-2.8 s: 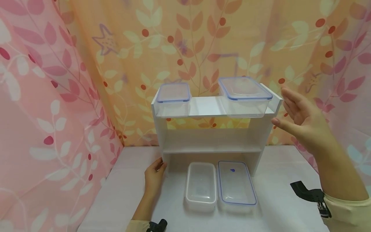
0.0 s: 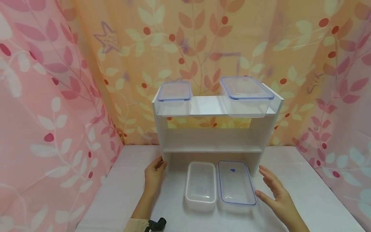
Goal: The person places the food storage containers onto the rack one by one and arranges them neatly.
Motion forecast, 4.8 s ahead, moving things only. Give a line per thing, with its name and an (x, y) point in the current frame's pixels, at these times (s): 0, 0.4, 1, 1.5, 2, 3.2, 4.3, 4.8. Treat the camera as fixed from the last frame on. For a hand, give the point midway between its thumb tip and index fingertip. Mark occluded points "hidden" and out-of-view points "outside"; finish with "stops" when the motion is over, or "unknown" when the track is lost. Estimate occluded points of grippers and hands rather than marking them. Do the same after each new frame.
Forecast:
right hand: (259, 184) (256, 187) (250, 195) (248, 197) (245, 197) (244, 195) (248, 197) (251, 198)

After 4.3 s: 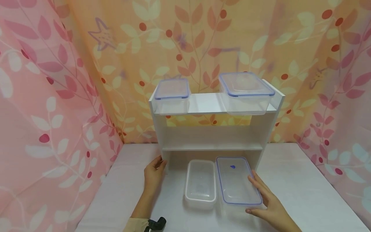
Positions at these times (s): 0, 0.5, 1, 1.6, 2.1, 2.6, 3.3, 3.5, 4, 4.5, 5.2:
clear container with blue-rimmed lid and blue vent: (238, 182) (240, 182) (242, 182) (244, 177) (245, 170) (245, 158) (243, 142) (242, 138) (241, 132) (239, 131) (238, 130)
right hand: (248, 196) (251, 197) (255, 198) (258, 194) (260, 186) (260, 170) (256, 152) (255, 147) (252, 139) (250, 136) (250, 135)

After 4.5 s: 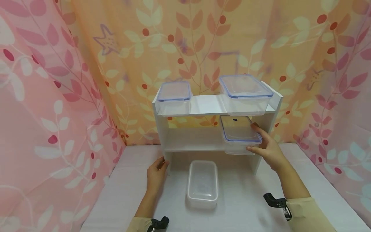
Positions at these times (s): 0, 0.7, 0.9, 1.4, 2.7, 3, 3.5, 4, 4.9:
right hand: (250, 136) (250, 135) (250, 136) (250, 138) (256, 139) (258, 142) (262, 148) (254, 160) (234, 174)

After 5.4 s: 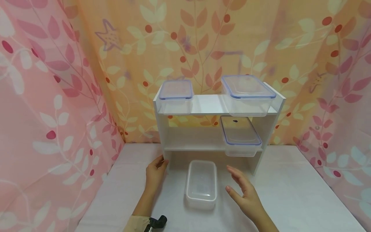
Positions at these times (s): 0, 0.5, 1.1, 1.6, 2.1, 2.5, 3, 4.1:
right hand: (227, 180) (219, 184) (212, 192) (209, 193) stops

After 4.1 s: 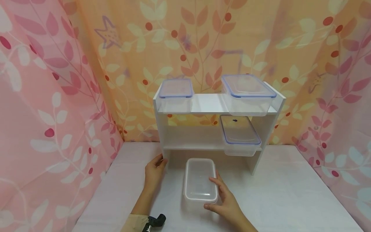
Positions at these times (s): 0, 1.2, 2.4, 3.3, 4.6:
clear container with white-rimmed lid: (201, 182) (193, 184) (192, 169) (190, 155) (186, 134)
right hand: (207, 194) (203, 197) (201, 182) (198, 166) (192, 141)

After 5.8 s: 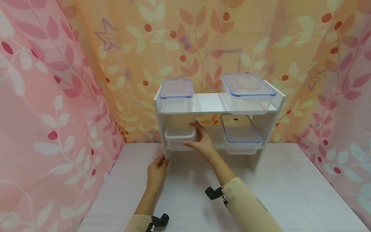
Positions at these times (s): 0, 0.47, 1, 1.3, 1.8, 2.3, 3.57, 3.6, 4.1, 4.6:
right hand: (186, 134) (185, 134) (185, 132) (185, 132) (186, 133) (192, 135) (201, 151) (201, 151) (210, 160) (219, 168)

